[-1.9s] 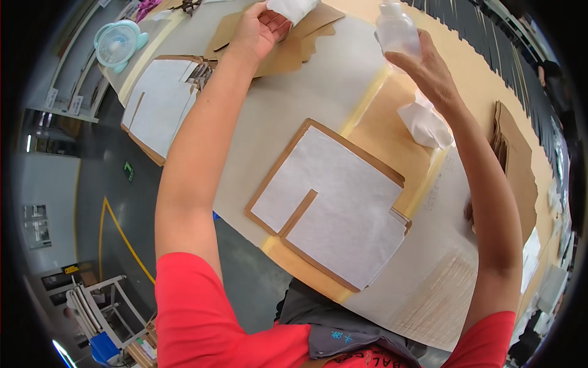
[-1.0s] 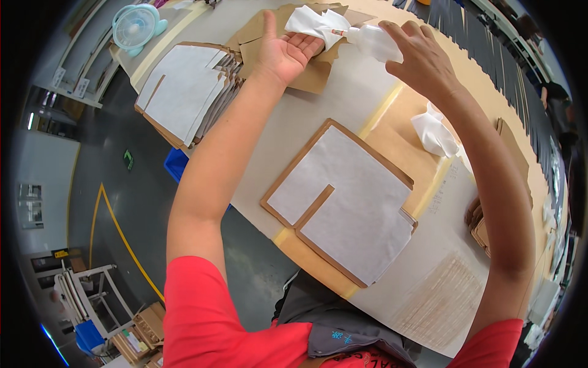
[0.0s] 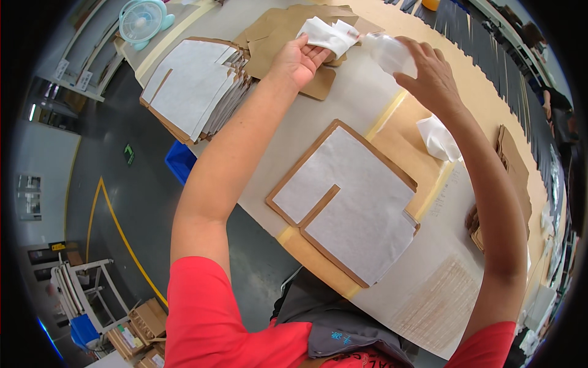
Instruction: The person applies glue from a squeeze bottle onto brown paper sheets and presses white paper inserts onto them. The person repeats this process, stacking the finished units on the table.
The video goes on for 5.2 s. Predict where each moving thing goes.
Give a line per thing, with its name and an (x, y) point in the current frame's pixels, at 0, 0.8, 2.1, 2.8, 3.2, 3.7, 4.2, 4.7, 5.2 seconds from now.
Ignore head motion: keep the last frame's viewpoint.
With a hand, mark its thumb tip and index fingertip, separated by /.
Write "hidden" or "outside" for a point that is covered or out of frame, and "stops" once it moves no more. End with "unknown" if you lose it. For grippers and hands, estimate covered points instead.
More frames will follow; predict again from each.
small crumpled white cloth: (329, 35) (338, 38) (344, 35) (345, 39) (354, 37) (356, 40) (346, 45) stops
clear squeeze bottle: (390, 53) (427, 72) stops
left hand: (304, 34)/(312, 33) (318, 33)/(327, 37) (331, 35)/(333, 41) (338, 36)/(335, 38) (345, 37)/(345, 39) (346, 39)/(346, 43) (330, 42)/(331, 47) (335, 38)/(334, 40) (344, 47)/(339, 53)
right hand: (398, 73)/(401, 40) (367, 60)/(390, 16) (350, 46)/(359, 1) (347, 38)/(368, 27) (384, 41)/(348, 73) (350, 43)/(348, 65) (336, 51)/(348, 74) (340, 52)/(348, 61) (344, 56)/(345, 52)

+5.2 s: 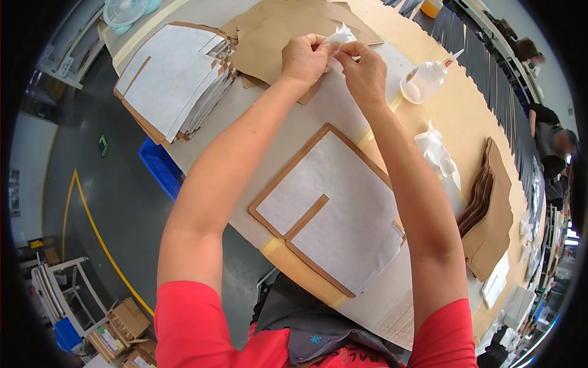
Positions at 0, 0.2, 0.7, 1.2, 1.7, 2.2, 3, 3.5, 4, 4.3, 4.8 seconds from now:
small crumpled white cloth: (341, 39) (341, 45) (361, 76) stops
notched brown paper sheet: hidden hidden (490, 216) (490, 216) (490, 216) (490, 216) (490, 222) (496, 231) (494, 264) (427, 305) (414, 301)
left hand: (341, 46)/(333, 51) (337, 43)/(332, 42) (337, 77)/(338, 45) (403, 245)/(405, 241) (428, 310)/(436, 299) (417, 312)/(421, 303) (427, 296)/(431, 288) (512, 216)/(497, 214) (504, 303)/(510, 293) (425, 297)/(437, 268) (408, 290)/(425, 275)
right hand: (339, 55)/(339, 51) (353, 53)/(348, 47) (408, 106)/(398, 102) (461, 264)/(442, 272) (442, 317)/(433, 315) (464, 248)/(466, 247) (461, 238)/(462, 239) (482, 260)/(489, 257) (503, 292)/(502, 274) (457, 321)/(452, 315) (442, 315)/(452, 310)

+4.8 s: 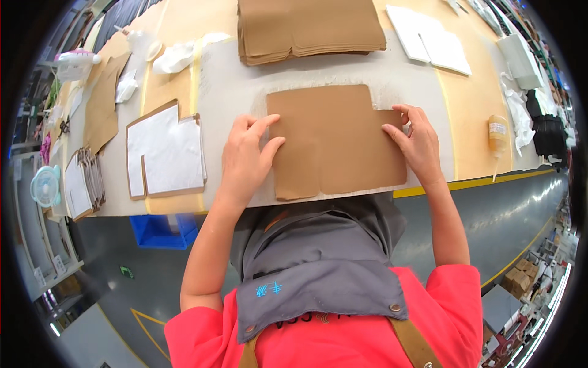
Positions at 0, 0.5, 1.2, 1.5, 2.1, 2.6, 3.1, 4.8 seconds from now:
amber glue bottle with label: (498, 135) (498, 135) (432, 113) (407, 101) (349, 124) (349, 134) (375, 134) (440, 152)
left hand: (276, 141)/(274, 114) (309, 160)/(312, 135) (285, 175)/(283, 158) (287, 178)/(284, 161) (291, 180)/(285, 162) (292, 180)/(285, 163) (290, 179)/(285, 162) (282, 178)/(280, 161)
right hand: (390, 125)/(399, 109) (491, 125)/(497, 122) (457, 125)/(438, 103) (432, 110)/(409, 90) (321, 171)/(357, 94) (325, 182)/(351, 108) (345, 170)/(385, 109) (422, 172)/(464, 132)

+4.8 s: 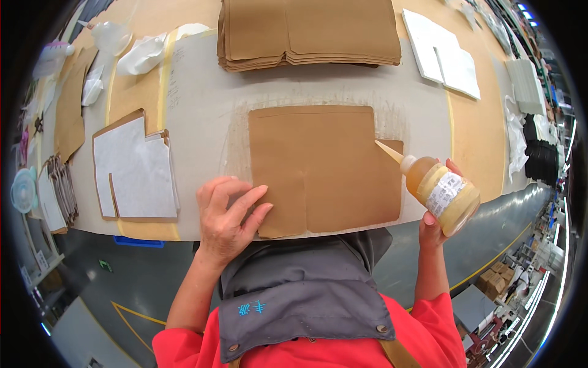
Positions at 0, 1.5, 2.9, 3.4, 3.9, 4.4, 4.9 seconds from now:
amber glue bottle with label: (439, 191) (447, 245) (395, 239) (403, 220) (387, 217) (401, 213) (399, 246)
left hand: (264, 205)/(262, 189) (256, 196)/(257, 181) (260, 193)/(263, 181) (245, 198)/(262, 189) (246, 202)/(264, 189) (246, 199)/(264, 188) (245, 197)/(264, 187)
right hand: (420, 221)/(469, 176) (445, 266)/(469, 229) (409, 261)/(409, 220) (391, 267)/(436, 183) (355, 259)/(423, 185) (391, 251)/(437, 183) (389, 282)/(428, 217)

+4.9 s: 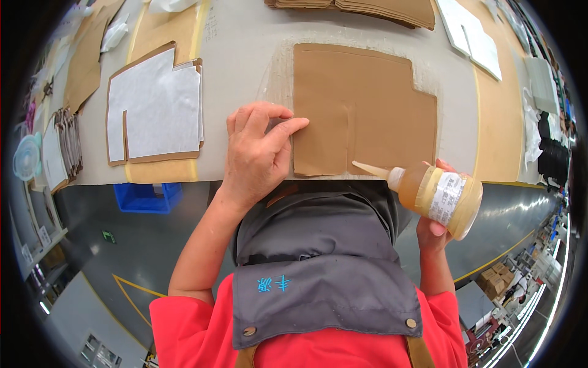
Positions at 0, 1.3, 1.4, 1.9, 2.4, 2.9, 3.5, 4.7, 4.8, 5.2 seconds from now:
amber glue bottle with label: (438, 196) (433, 142) (432, 149) (426, 174) (413, 142) (386, 33) (394, 71) (428, 173) (444, 165) (506, 151)
left hand: (277, 134)/(301, 122) (278, 136)/(298, 125) (279, 136)/(299, 124) (278, 135)/(299, 124) (259, 125)/(288, 109) (264, 131)/(288, 111) (267, 132)/(290, 111) (257, 123)/(286, 108) (255, 125)/(283, 108) (248, 130)/(272, 112)
right hand: (432, 231)/(463, 172) (455, 166)/(451, 118) (452, 174)/(449, 123) (439, 199)/(441, 141) (458, 150)/(417, 115) (428, 52)/(405, 35) (433, 87)/(412, 62) (440, 207)/(445, 136) (474, 187)/(458, 142) (509, 135)/(510, 138)

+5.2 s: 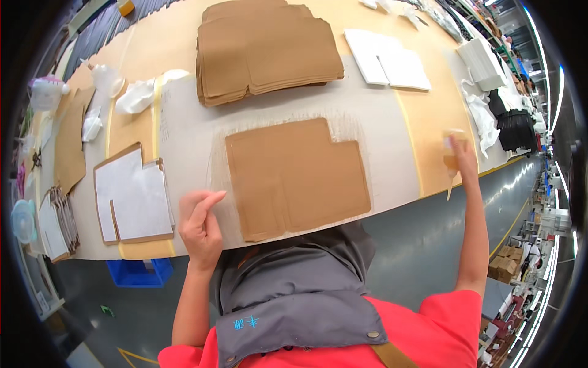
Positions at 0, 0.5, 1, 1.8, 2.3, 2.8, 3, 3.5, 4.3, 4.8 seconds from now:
notched white paper insert: (388, 61) (388, 61) (380, 62) (373, 62) (377, 65) (467, 73) (490, 67) (298, 137) (295, 200) (297, 187)
left hand: (206, 212)/(220, 196) (262, 142)/(291, 129) (326, 66)/(340, 66) (335, 60)/(346, 60) (350, 70)/(361, 70) (347, 64)/(364, 58) (381, 57)/(389, 39) (275, 91)/(325, 89) (246, 202)/(255, 192) (254, 186)/(258, 177)
right hand: (452, 136)/(456, 138) (355, 57)/(366, 56) (358, 56)/(363, 60) (374, 44)/(373, 50) (365, 44)/(379, 45) (489, 62)/(484, 60) (498, 51)/(493, 49) (399, 36)/(385, 24) (350, 202)/(341, 195) (354, 180)/(348, 175)

